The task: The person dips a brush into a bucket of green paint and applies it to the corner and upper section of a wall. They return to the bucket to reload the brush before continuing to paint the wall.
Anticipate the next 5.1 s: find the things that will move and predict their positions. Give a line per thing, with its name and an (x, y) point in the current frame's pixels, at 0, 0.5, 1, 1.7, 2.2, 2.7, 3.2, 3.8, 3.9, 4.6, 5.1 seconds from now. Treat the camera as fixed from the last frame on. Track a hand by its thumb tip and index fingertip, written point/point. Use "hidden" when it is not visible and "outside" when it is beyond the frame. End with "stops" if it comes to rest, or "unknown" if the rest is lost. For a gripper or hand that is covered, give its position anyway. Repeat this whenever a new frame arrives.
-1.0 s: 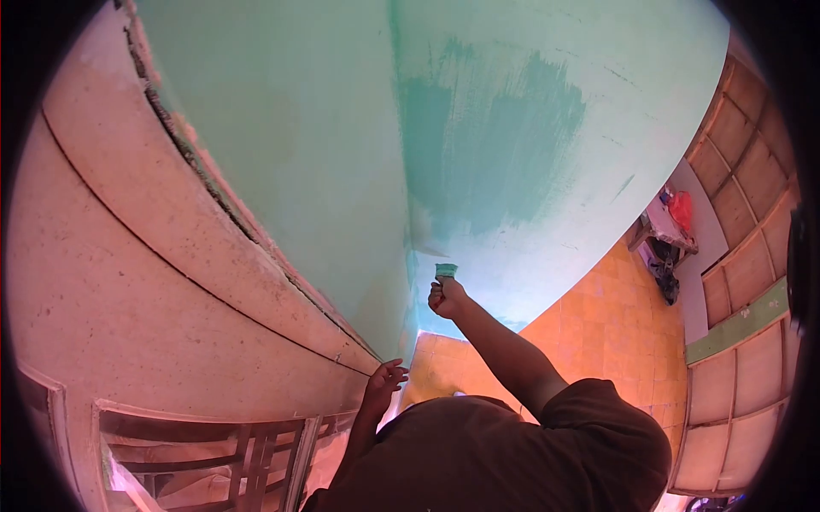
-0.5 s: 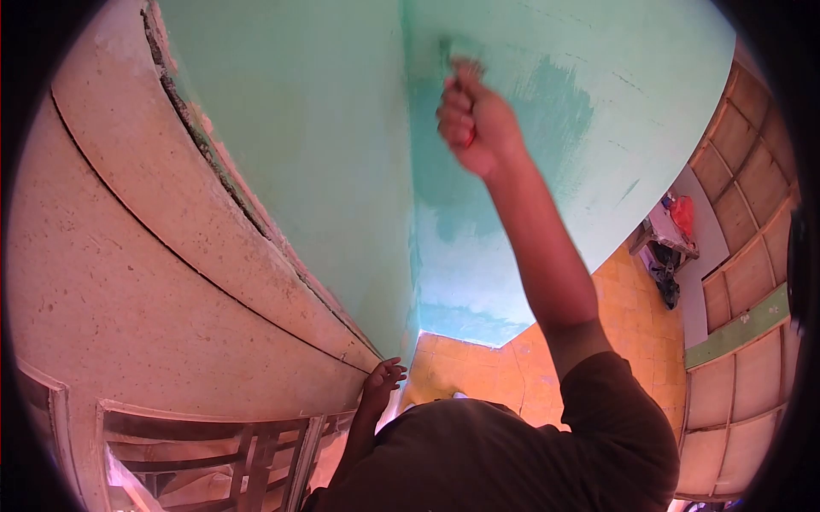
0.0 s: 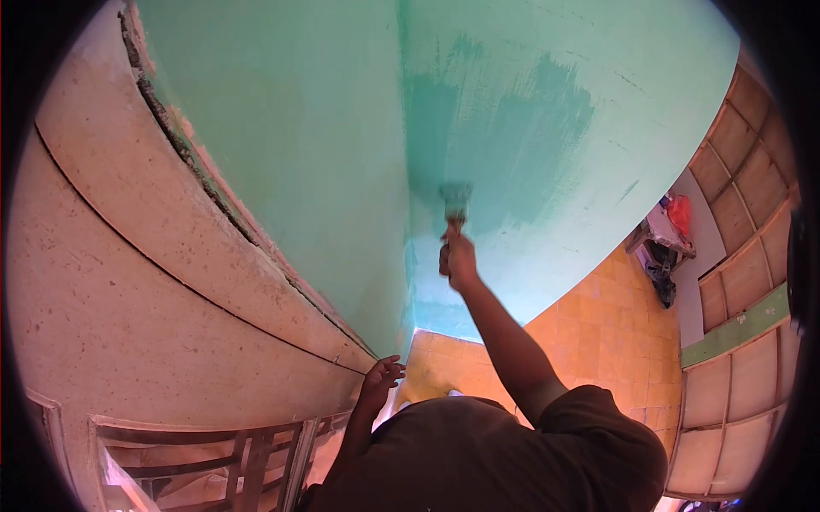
paintbrush with green bristles: (455, 223) (461, 220) (484, 119) (454, 258) (486, 74) (443, 243) (471, 113) (467, 248) (458, 267) (517, 80) (457, 282)
right hand: (452, 227)/(444, 238) (457, 215)/(456, 229) (490, 132)/(470, 148) (452, 252)/(446, 261) (485, 97)/(464, 112) (442, 253)/(439, 269) (480, 124)/(460, 144) (467, 258)/(462, 269) (461, 270)/(455, 284) (516, 110)/(496, 122) (457, 276)/(451, 293)

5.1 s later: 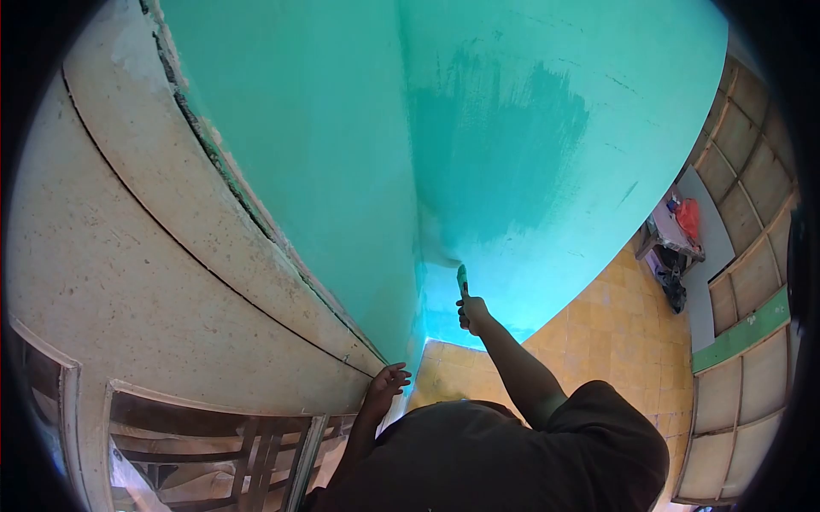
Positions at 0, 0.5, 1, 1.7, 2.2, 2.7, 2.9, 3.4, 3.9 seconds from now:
paintbrush with green bristles: (464, 289) (475, 91) (458, 247) (475, 106) (447, 261) (509, 109) (536, 56) (465, 276) (477, 107)
right hand: (464, 284)/(458, 300) (479, 110)/(462, 127) (456, 255)/(452, 267) (480, 124)/(453, 140) (450, 264)/(441, 277) (522, 121)/(504, 130) (536, 84)/(521, 104) (464, 272)/(462, 283) (485, 116)/(472, 130)

